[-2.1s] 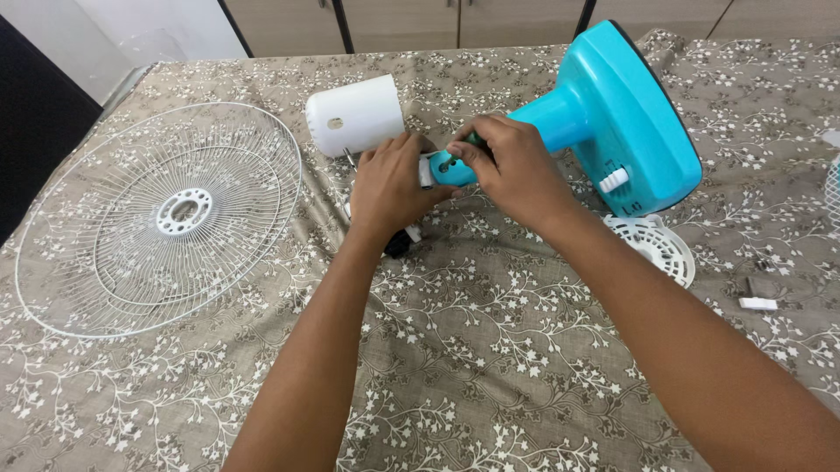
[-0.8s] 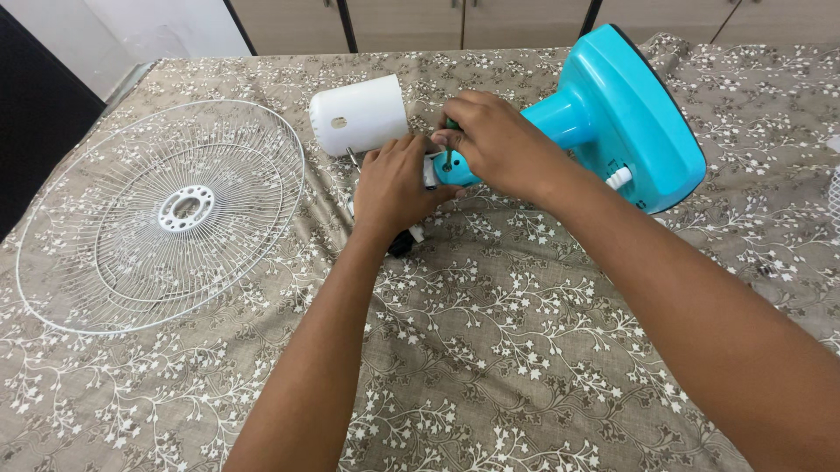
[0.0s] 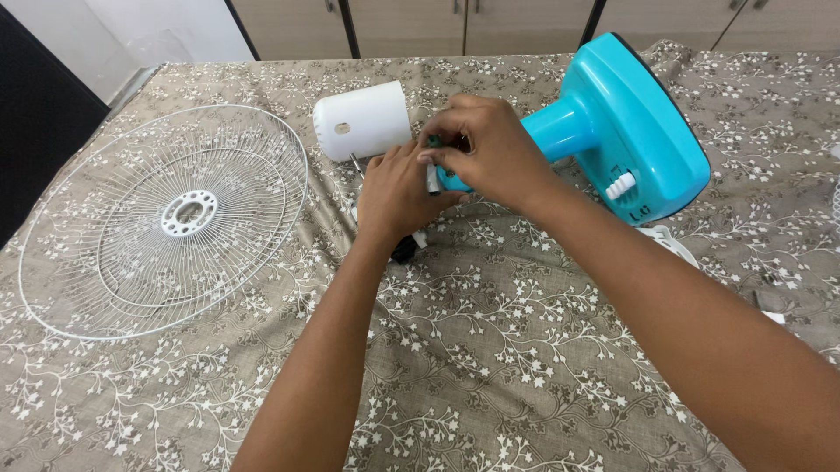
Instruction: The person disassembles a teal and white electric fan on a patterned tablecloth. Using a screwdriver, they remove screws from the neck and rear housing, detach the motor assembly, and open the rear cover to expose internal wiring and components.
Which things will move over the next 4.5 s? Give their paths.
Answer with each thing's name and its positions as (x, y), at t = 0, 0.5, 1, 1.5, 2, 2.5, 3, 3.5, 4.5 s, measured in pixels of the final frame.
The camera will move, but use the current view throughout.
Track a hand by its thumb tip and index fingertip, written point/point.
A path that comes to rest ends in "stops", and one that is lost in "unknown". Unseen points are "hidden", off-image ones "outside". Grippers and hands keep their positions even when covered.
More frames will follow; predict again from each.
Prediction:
left hand: (464, 204)/(432, 142) (462, 200)/(434, 146) (465, 200)/(435, 152) (464, 203)/(433, 160) (462, 201)/(434, 158) (464, 200)/(428, 145) stops
right hand: (422, 161)/(426, 142) (433, 150)/(432, 133) (434, 154)/(422, 136) (443, 125)/(421, 98) (448, 125)/(439, 94) (438, 125)/(432, 107) (431, 125)/(429, 114) (429, 136)/(431, 116) (428, 138)/(436, 122)

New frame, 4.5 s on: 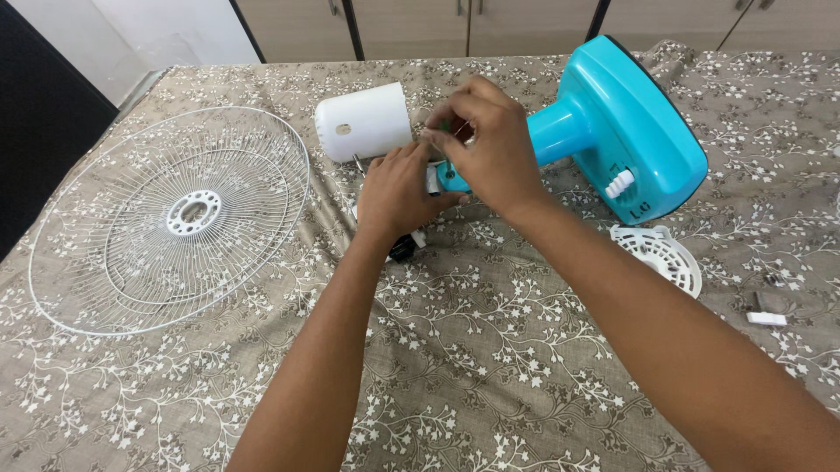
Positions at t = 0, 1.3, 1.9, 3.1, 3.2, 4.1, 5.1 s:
teal fan stand with base: (588, 128) (588, 128) (588, 128) (604, 113) (604, 110) (587, 115) (563, 108)
green-handled screwdriver: (445, 132) (448, 124) (511, 141) (488, 254) (484, 254) (479, 241) (461, 110)
metal fan motor assembly: (402, 243) (402, 243) (402, 243) (408, 233) (409, 234) (412, 230) (397, 208)
left hand: (463, 201)/(427, 140) (461, 200)/(429, 150) (457, 207)/(439, 146) (454, 198)/(442, 160) (453, 193)/(442, 155) (450, 196)/(440, 163) (454, 195)/(435, 157)
right hand: (426, 139)/(434, 124) (437, 123)/(433, 106) (544, 132)/(543, 111) (475, 187)/(480, 201) (472, 188)/(473, 200) (476, 184)/(468, 199) (444, 105)/(457, 80)

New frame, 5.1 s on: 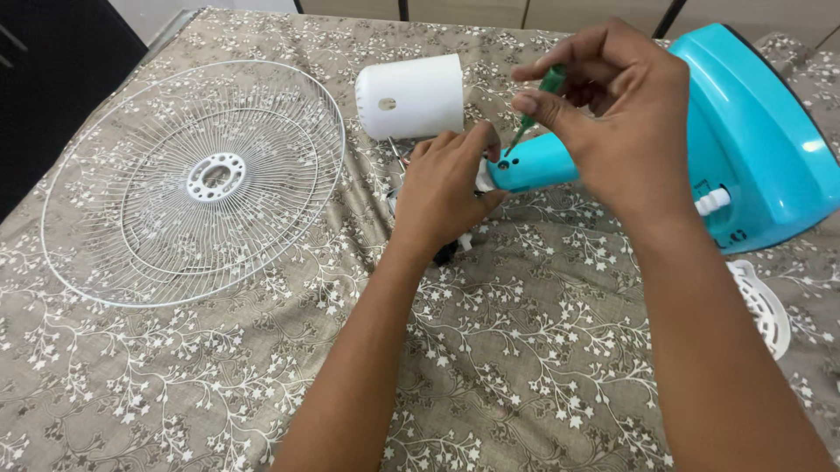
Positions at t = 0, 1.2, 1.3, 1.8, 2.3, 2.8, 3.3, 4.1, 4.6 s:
teal fan stand with base: (696, 144) (696, 144) (696, 144) (696, 144) (696, 144) (696, 144) (727, 138) (828, 245) (807, 235)
green-handled screwdriver: (537, 105) (519, 126) (519, 123) (516, 121) (514, 128) (582, 177) (562, 254) (550, 289) (542, 286)
left hand: (503, 198)/(489, 153) (503, 201)/(490, 147) (502, 203)/(491, 140) (502, 200)/(492, 139) (502, 202)/(489, 149) (520, 207)/(493, 136) (492, 180)/(514, 131) (499, 227)/(499, 196) (515, 198)/(516, 183)
right hand: (517, 97)/(539, 67) (499, 120)/(519, 95) (496, 123)/(518, 99) (499, 119)/(512, 95) (509, 111)/(513, 85) (600, 136)/(589, 129) (585, 211)/(557, 201) (553, 228)/(561, 222) (566, 204)/(561, 208)

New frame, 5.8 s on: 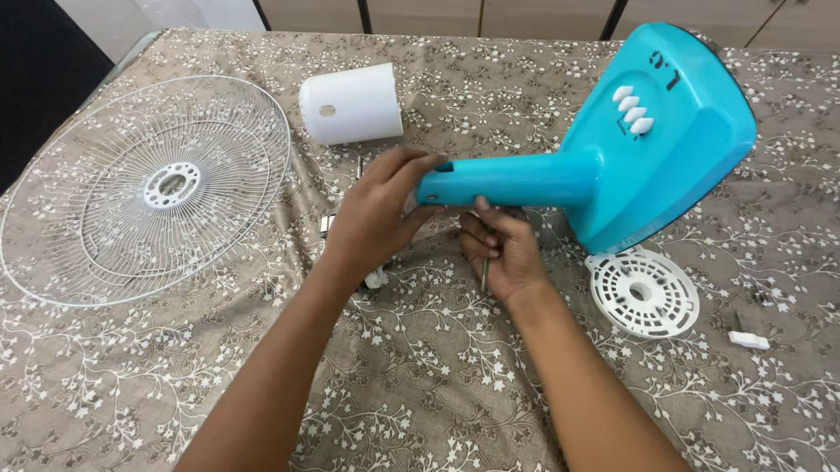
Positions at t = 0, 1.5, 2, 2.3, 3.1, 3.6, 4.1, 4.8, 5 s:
green-handled screwdriver: (486, 266) (479, 261) (482, 263) (484, 261) (483, 251) (488, 241) (495, 239) hidden hidden
small metal nut: hidden hidden hidden hidden hidden (440, 255) (441, 254) (487, 271) (511, 285)
left hand: (438, 209)/(441, 159) (433, 223)/(436, 225) (436, 222)/(439, 225) (430, 221)/(445, 227) (414, 223)/(440, 227) (425, 223)/(439, 233) (420, 226)/(438, 228) (439, 228)/(492, 210) (468, 241)/(523, 223)
right hand: (479, 196)/(486, 201) (489, 187)/(466, 195) (493, 185)/(463, 197) (493, 186)/(462, 203) (493, 186)/(464, 195) (507, 178)/(481, 190) (498, 179)/(485, 193) (495, 281)/(493, 266) (516, 298)/(517, 277)

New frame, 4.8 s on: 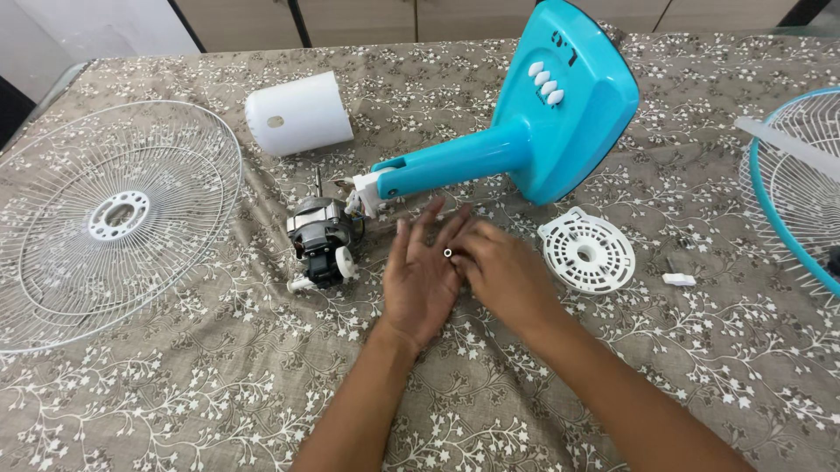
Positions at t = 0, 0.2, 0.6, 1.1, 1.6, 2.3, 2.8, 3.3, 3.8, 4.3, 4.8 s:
teal fan stand with base: (525, 144) (525, 144) (525, 144) (525, 144) (526, 142) (537, 139) (554, 130) (565, 168) (554, 181) (546, 175) (542, 155)
green-handled screwdriver: hidden hidden hidden hidden hidden hidden (400, 153) (390, 87) (447, 264) (420, 252) (422, 239)
metal fan motor assembly: (322, 239) (322, 239) (322, 239) (322, 239) (332, 254) (316, 240) (317, 243) (315, 239) (310, 238) (335, 257) (322, 248)
small metal nut: (448, 253) (471, 261) (583, 254) (698, 248) hidden hidden hidden hidden hidden hidden hidden
left hand: (398, 216)/(444, 196) (426, 224)/(473, 204) (481, 240)/(510, 217) (453, 216)/(451, 178) (400, 205)/(400, 156) (405, 209)/(377, 193) (406, 214)/(386, 190) (397, 217)/(385, 194) (397, 237)/(392, 190) (395, 210)/(386, 178) (395, 186)/(389, 175)
right hand: (456, 260)/(453, 248) (477, 272)/(475, 253) (567, 261)/(574, 245) (703, 257)/(718, 242) (493, 302)/(492, 281) (401, 172)/(408, 165) (404, 184)/(407, 175) (376, 97)/(354, 92) (431, 229)/(432, 238) (422, 221)/(414, 224) (434, 215)/(431, 227)

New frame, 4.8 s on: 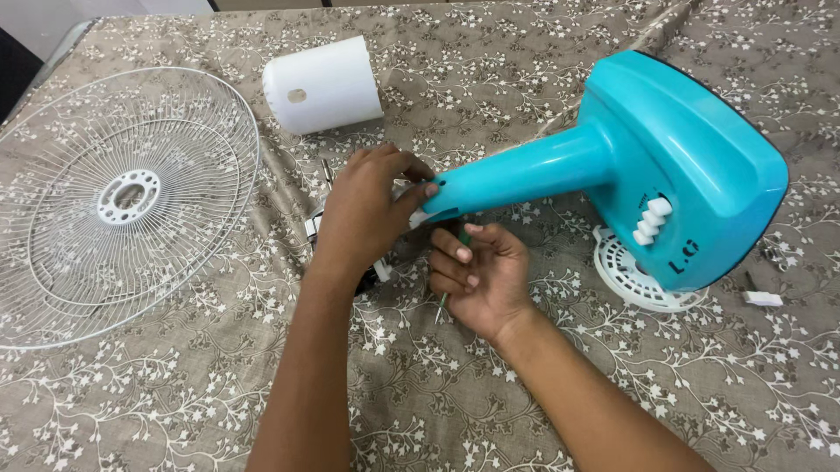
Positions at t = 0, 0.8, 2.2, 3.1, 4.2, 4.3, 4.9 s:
teal fan stand with base: (606, 157) (609, 172) (609, 172) (585, 133) (562, 104) (572, 105) (588, 123)
green-handled screwdriver: (458, 253) (498, 280) (621, 393) (492, 224) (479, 233) (479, 232) (479, 225)
metal fan motor assembly: (344, 249) (344, 249) (350, 235) (350, 242) (344, 245) (338, 243) (320, 232)
long metal bolt: hidden (457, 225) (810, 299) stops
left hand: (429, 191)/(423, 177) (460, 235)/(452, 218) (386, 281)/(318, 199) (393, 290)/(307, 199) (378, 301)/(305, 194) (380, 293)/(299, 190) (364, 274)/(272, 188)
right hand: (474, 227)/(468, 240) (451, 267)/(459, 236) (584, 399)/(567, 371) (518, 160)/(486, 175) (491, 170)/(471, 167) (483, 171)/(475, 171) (479, 183)/(474, 175)

